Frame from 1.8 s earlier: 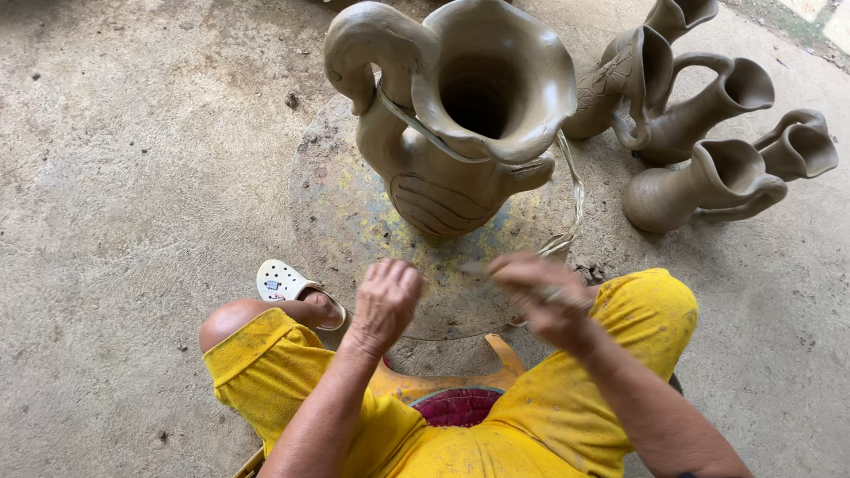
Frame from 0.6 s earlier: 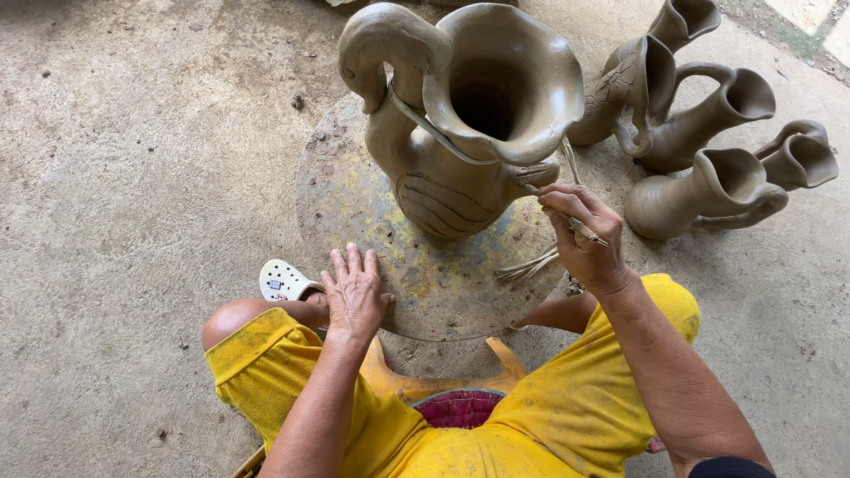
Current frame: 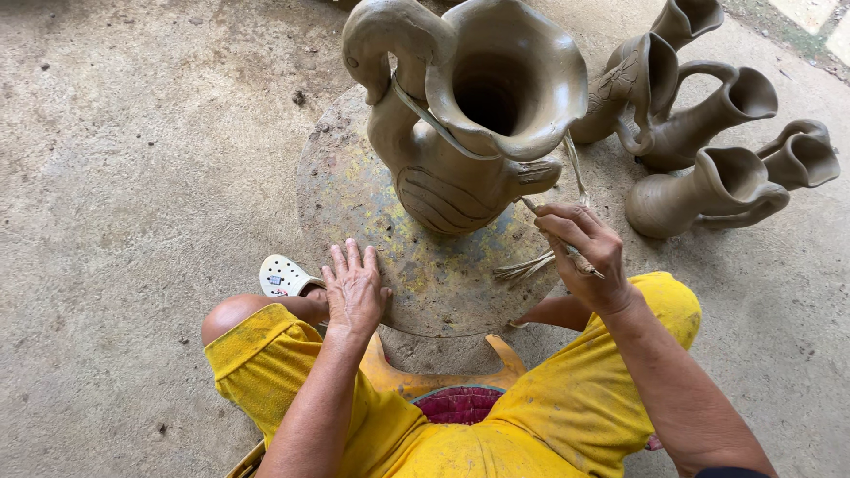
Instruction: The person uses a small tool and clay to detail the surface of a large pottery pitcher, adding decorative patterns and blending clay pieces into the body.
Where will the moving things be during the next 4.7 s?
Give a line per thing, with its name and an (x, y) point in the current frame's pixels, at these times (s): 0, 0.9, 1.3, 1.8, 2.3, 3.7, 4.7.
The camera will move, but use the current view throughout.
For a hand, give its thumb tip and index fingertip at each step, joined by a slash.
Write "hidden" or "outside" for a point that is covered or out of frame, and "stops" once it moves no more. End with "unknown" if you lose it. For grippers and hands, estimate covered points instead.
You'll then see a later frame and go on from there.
thin wooden carving tool: (560, 236) (611, 254) (531, 308) (636, 238) (593, 233) (558, 287) (564, 268)
round pottery turntable: (430, 252) (430, 254) (441, 249) (438, 253) (493, 250) (443, 255) (439, 250)
large swan-shaped clay pitcher: (465, 123) (463, 125) (474, 128) (449, 132) (437, 168) (464, 134) (464, 134)
left hand: (387, 294)/(366, 246) (365, 285)/(357, 244) (468, 311)/(461, 286) (387, 319)/(375, 266) (389, 318)/(365, 258) (372, 295)/(356, 224) (378, 293)/(356, 225)
right hand: (544, 229)/(539, 222) (584, 236)/(584, 230) (511, 309)/(506, 302) (614, 234)/(614, 225) (576, 233)/(576, 222) (536, 277)/(546, 268) (547, 256)/(552, 254)

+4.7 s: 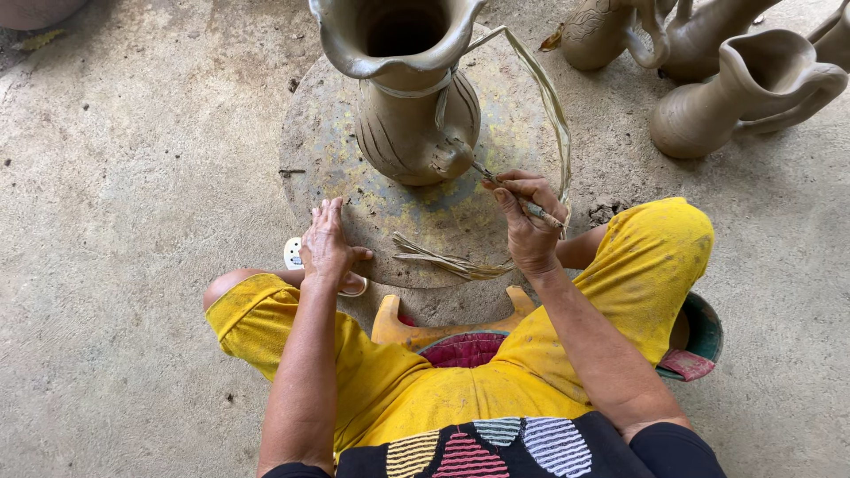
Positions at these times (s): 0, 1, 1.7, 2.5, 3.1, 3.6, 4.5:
thin wooden carving tool: (518, 198) (536, 189) (548, 192) (534, 196) (509, 258) (553, 222) (536, 206)
large swan-shaped clay pitcher: (412, 88) (412, 88) (409, 82) (411, 85) (415, 76) stops
left hand: (371, 258)/(336, 198) (380, 264)/(344, 205) (393, 265)/(353, 207) (409, 270)/(368, 212) (455, 277)/(450, 256) (344, 223)/(337, 200) (311, 231)/(312, 223)
right hand: (498, 189)/(504, 185) (515, 186)/(524, 184) (514, 180)/(521, 179) (503, 187)/(507, 184) (495, 262)/(490, 256) (546, 219)/(533, 230) (551, 221)/(543, 199)

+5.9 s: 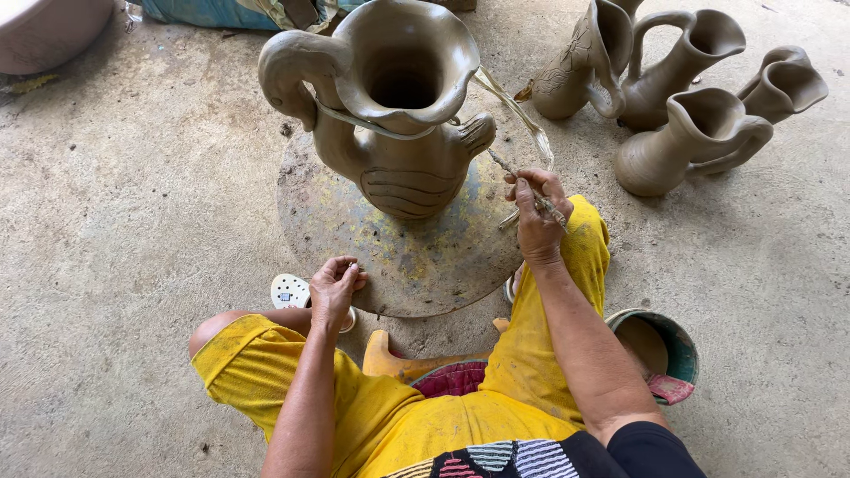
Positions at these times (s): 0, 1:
thin wooden carving tool: (529, 190) (458, 258)
left hand: (354, 265)/(356, 259) (398, 272)/(405, 270)
right hand: (521, 181)/(521, 175) (456, 260)/(446, 257)

